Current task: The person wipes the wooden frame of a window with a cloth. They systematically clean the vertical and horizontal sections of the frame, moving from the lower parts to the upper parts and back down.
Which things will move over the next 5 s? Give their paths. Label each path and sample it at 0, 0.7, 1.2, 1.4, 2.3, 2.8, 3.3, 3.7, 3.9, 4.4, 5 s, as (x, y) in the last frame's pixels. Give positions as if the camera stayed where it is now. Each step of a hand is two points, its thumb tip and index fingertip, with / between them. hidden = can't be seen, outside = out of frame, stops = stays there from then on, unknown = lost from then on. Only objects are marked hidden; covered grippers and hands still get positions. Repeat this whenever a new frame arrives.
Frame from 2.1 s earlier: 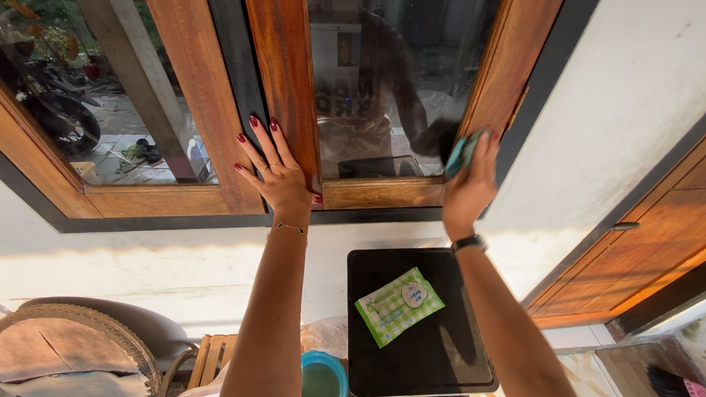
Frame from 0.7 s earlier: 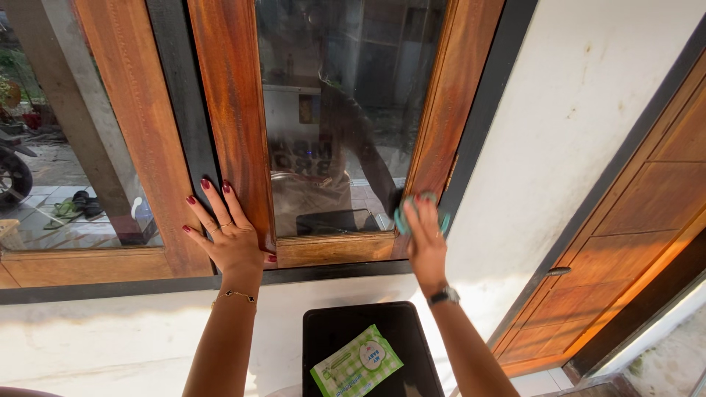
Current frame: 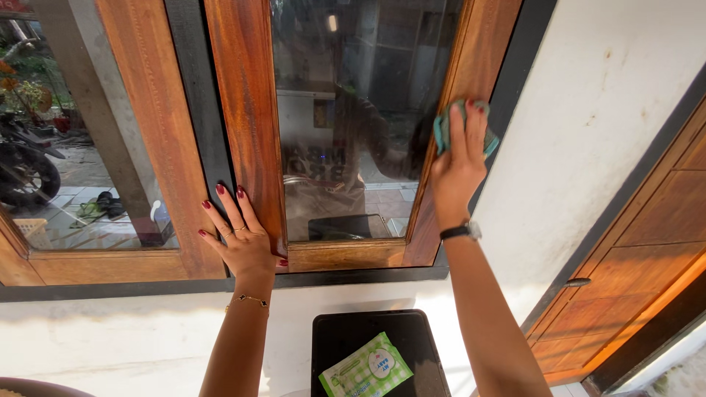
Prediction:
green cloth with teal trim: (463, 130) (427, 248) (382, 304) (371, 331) (332, 352) (350, 332) (392, 334) (379, 320) (392, 316) (377, 283) (337, 245)
left hand: (254, 241)/(237, 189) (290, 262)/(238, 187) (349, 295)/(310, 252) (350, 332)/(348, 321) (307, 356)/(311, 351) (330, 308)/(344, 287) (356, 309)/(350, 263) (353, 302)/(333, 256) (347, 284)/(353, 266) (339, 236)/(330, 233) (315, 213)/(318, 210)
right hand: (457, 153)/(454, 114) (430, 260)/(418, 235) (425, 287)/(405, 271) (412, 310)/(393, 296) (377, 326)/(363, 307) (366, 324)/(361, 309) (429, 282)/(423, 284) (425, 310)/(435, 274) (453, 284)/(451, 275) (426, 288)/(425, 286) (335, 237)/(352, 207)

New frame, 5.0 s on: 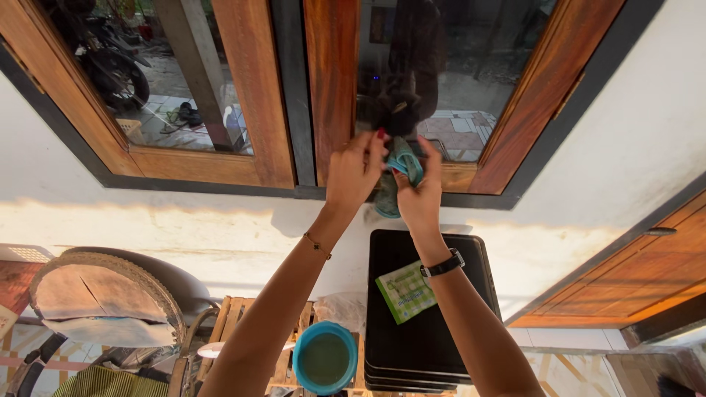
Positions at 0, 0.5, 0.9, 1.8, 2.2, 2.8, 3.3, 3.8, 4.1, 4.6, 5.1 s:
green cloth with teal trim: (397, 173) (374, 124) (375, 127) (366, 155) (369, 159) (381, 176) (372, 174) (439, 173) (445, 185) (407, 179) (469, 175)
left hand: (378, 140)/(380, 138) (327, 122)/(321, 88) (329, 118)/(324, 86) (325, 114)/(316, 81) (323, 114)/(316, 80) (325, 117)/(317, 83) (324, 119)/(317, 84) (320, 116)/(313, 81) stops
right hand: (398, 164)/(418, 135) (357, 135)/(360, 103) (355, 140)/(360, 110) (363, 164)/(351, 138) (367, 166)/(353, 141) (357, 180)/(351, 162) (359, 183)/(353, 165) (428, 186)/(425, 163) (425, 179)/(434, 165) (402, 187)/(406, 160) (448, 184)/(472, 163)

